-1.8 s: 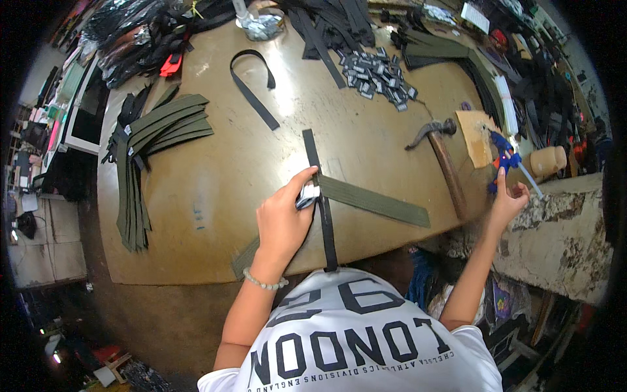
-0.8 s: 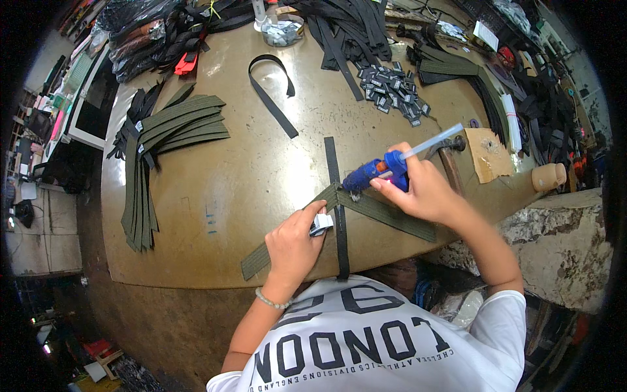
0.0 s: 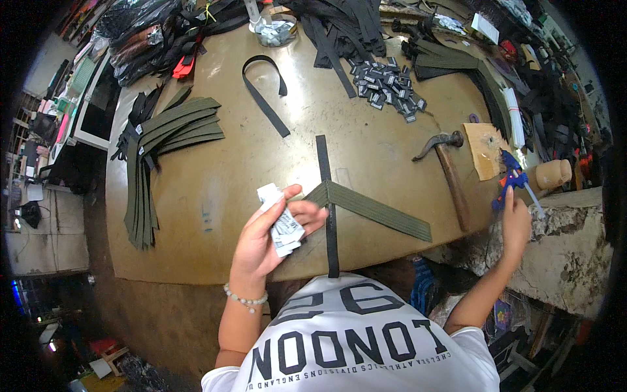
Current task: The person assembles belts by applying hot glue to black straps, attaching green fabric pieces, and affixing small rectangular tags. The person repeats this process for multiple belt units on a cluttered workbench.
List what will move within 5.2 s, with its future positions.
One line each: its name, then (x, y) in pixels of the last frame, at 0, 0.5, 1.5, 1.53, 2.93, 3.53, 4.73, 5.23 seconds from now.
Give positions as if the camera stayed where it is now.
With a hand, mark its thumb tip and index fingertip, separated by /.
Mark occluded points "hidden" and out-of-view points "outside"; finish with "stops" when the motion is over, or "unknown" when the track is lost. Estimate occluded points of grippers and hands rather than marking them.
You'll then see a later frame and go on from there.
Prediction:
bunch of white tags: (281, 221) (314, 218) (284, 221) (282, 219) (307, 223) (298, 228) (306, 204) (307, 203)
small white tag: hidden (334, 206) (307, 237) (297, 246) (339, 205) (331, 218) (325, 196) (324, 196)
left hand: (275, 201)/(299, 192) (320, 205)/(328, 182) (291, 200)/(290, 207) (288, 200)/(288, 208) (330, 219)/(328, 203) (327, 224)/(322, 221) (320, 202)/(305, 206) (319, 201)/(310, 198)
right hand: (508, 181)/(510, 195) (338, 228)/(326, 225) (316, 242)/(312, 228) (313, 250)/(307, 237) (347, 215)/(340, 209) (338, 223)/(329, 217) (330, 194)/(340, 194) (329, 193)/(340, 191)

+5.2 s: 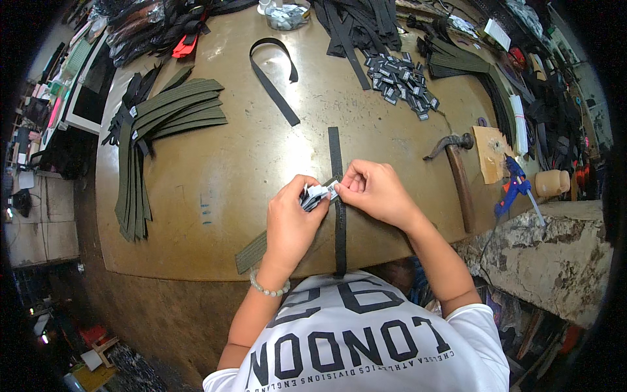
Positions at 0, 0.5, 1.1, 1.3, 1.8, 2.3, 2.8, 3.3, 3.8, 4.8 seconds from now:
wooden-handled hammer: (458, 171) (458, 171) (458, 171) (458, 171) (457, 173) (363, 213) (465, 186) (447, 185) (449, 176) (449, 176)
bunch of white tags: (313, 197) (319, 201) (326, 200) (333, 199) (329, 205) (312, 213) (218, 95) (121, 132) (288, 151) (307, 247)
black webbing strap: (340, 203) (340, 203) (351, 190) (344, 177) (333, 148) (333, 148) (276, 55) hidden hidden hidden
green V-shaped fabric piece: (336, 184) (336, 184) (336, 184) (336, 184) (336, 184) (336, 184) (251, 79) (140, 106) (132, 116) (132, 116)
black webbing strap: (253, 56) (253, 56) (253, 56) (253, 56) (253, 56) (253, 56) (253, 56) (253, 56) (261, 78) (312, 161)
left hand: (326, 196)/(316, 192) (325, 201)/(322, 191) (334, 203)/(326, 185) (335, 206)/(333, 177) (330, 209)/(328, 175) (309, 221)/(309, 196) (209, 113)/(214, 100) (142, 117)/(137, 117) (300, 156)/(290, 150) (317, 247)/(319, 225)
right hand: (337, 188)/(348, 185) (349, 222)/(356, 211) (349, 170)/(339, 170) (345, 154)/(337, 154) (453, 179)/(467, 168) (364, 229)/(375, 217) (464, 188)/(463, 189) (443, 192)/(452, 189) (373, 184)/(361, 178) (425, 147)/(447, 118)

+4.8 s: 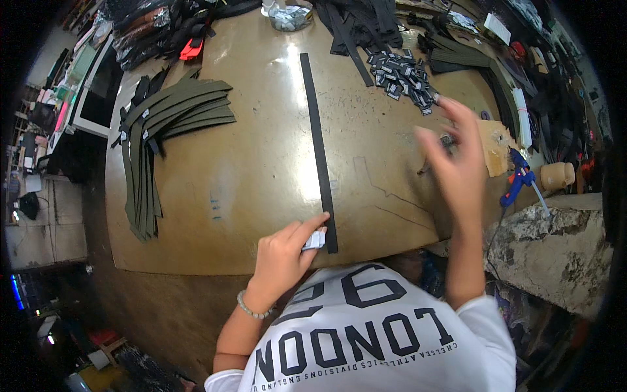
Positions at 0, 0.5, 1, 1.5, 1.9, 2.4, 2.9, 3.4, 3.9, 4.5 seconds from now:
blue hot glue gun: (520, 173) (518, 147) (375, 172) (364, 155) (509, 155) stops
bunch of white tags: (315, 240) (318, 253) (322, 256) (321, 255) (318, 258) (315, 258) (321, 256) (323, 256) (323, 259) (312, 207)
green V-shaped fabric piece: hidden hidden hidden hidden hidden (492, 67) (497, 56) (321, 169) (323, 179) (326, 181)
left hand: (325, 240)/(327, 218) (330, 248)/(330, 227) (333, 251)/(332, 230) (331, 251)/(331, 231) (333, 257)/(328, 234) (330, 261)/(326, 235) (339, 260)/(331, 230) (340, 268)/(334, 228) (340, 268)/(332, 230) (308, 213)/(317, 183)
right hand: (428, 140)/(448, 111) (503, 148)/(512, 145) (375, 190)/(385, 155) (366, 175)/(369, 144) (508, 159)/(511, 169) (489, 67)/(495, 66) (492, 53)/(499, 53) (333, 170)/(332, 153) (333, 185)/(330, 169) (493, 163)/(506, 173)

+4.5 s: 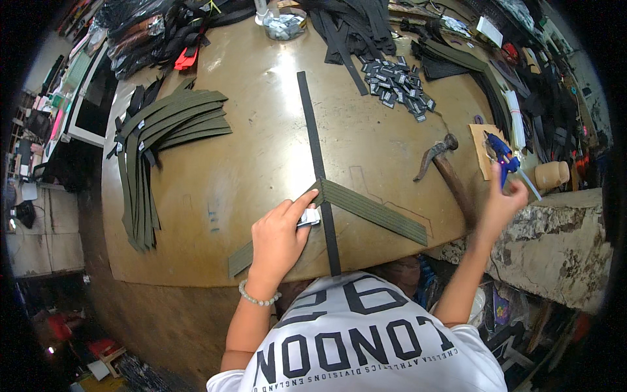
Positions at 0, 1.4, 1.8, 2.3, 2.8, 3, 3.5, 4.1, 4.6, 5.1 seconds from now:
blue hot glue gun: (504, 157) (466, 145) (510, 168) stops
bunch of white tags: (310, 217) (307, 216) (305, 221) (304, 224) (288, 213) (299, 204) (291, 207) (298, 214) (306, 213) (314, 214)
small black label: hidden hidden hidden (421, 141) hidden hidden hidden (319, 203) (325, 199) hidden
left hand: (306, 222)/(314, 193) (310, 212)/(308, 190) (308, 217)/(306, 194) (313, 217)/(309, 198) (312, 205)/(306, 209) (313, 196)/(304, 190) (310, 205)/(303, 202) (310, 211)/(307, 201) (315, 212)/(314, 198) (319, 218)/(318, 194)
right hand: (488, 167)/(501, 175) (469, 163)/(468, 161) (466, 147)/(469, 153) (413, 145)/(418, 147) (357, 206)/(358, 189) (360, 200)/(360, 192) (359, 201)/(358, 194) (358, 202)/(358, 196) (349, 277)/(331, 259) (336, 191)/(333, 184)

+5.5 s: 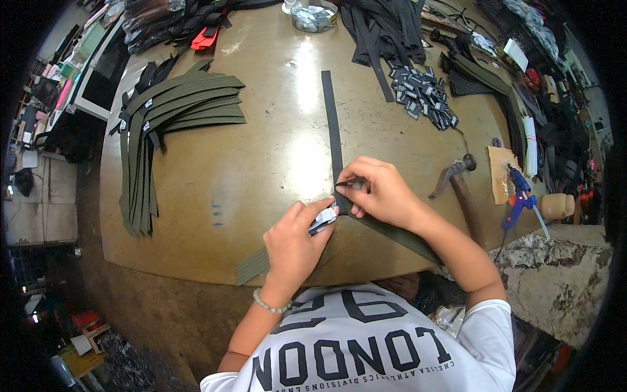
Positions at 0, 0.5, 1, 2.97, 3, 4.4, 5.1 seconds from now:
blue hot glue gun: (520, 195) (520, 195) (520, 195) (520, 195) (520, 195) (522, 193) (397, 173)
black webbing strap: (338, 174) (336, 172) (336, 172) (351, 180) (350, 181) (349, 212) (349, 212)
green V-shaped fabric piece: (344, 204) (344, 204) (344, 204) (344, 224) (344, 224) (347, 195) (347, 195)
left hand: (334, 217)/(329, 201) (332, 224)/(337, 186) (326, 222)/(331, 194) (331, 214)/(320, 203) (333, 217)/(324, 210) (317, 223)/(325, 192) (315, 232)/(331, 203)
right hand: (342, 190)/(341, 185) (354, 178)/(351, 162) (362, 232)/(342, 207) (344, 217)/(359, 225) (344, 220)/(355, 226) (517, 194)/(523, 201) (388, 186)/(406, 162)

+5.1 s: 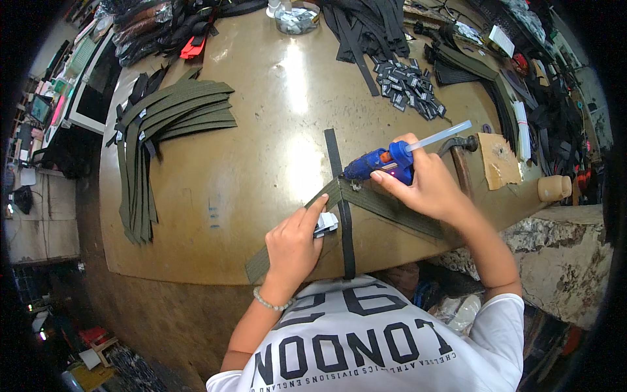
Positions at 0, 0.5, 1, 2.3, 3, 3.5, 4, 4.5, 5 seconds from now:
blue hot glue gun: (384, 164) (399, 227) (517, 182) stops
bunch of white tags: (325, 224) (322, 222) (306, 211) (330, 216) (322, 231) (322, 234) (324, 231) (325, 193) (318, 190)
small white tag: hidden hidden hidden (366, 222) (359, 226) (358, 227) (355, 220) (346, 192) (345, 190)
left hand: (311, 228)/(324, 199) (312, 221)/(325, 194) (301, 189)/(306, 160) (362, 219)/(362, 208) (355, 230)/(350, 221) (351, 230)/(350, 226) (347, 226)/(341, 222) (340, 190)/(322, 192) (335, 190)/(320, 189)
right hand: (378, 177)/(395, 153) (404, 230)/(413, 204) (467, 198)/(465, 198) (375, 220)/(360, 199) (370, 231)/(362, 216) (366, 233)/(359, 220) (362, 224)/(360, 219) (348, 194)/(359, 203) (347, 193)/(359, 202)

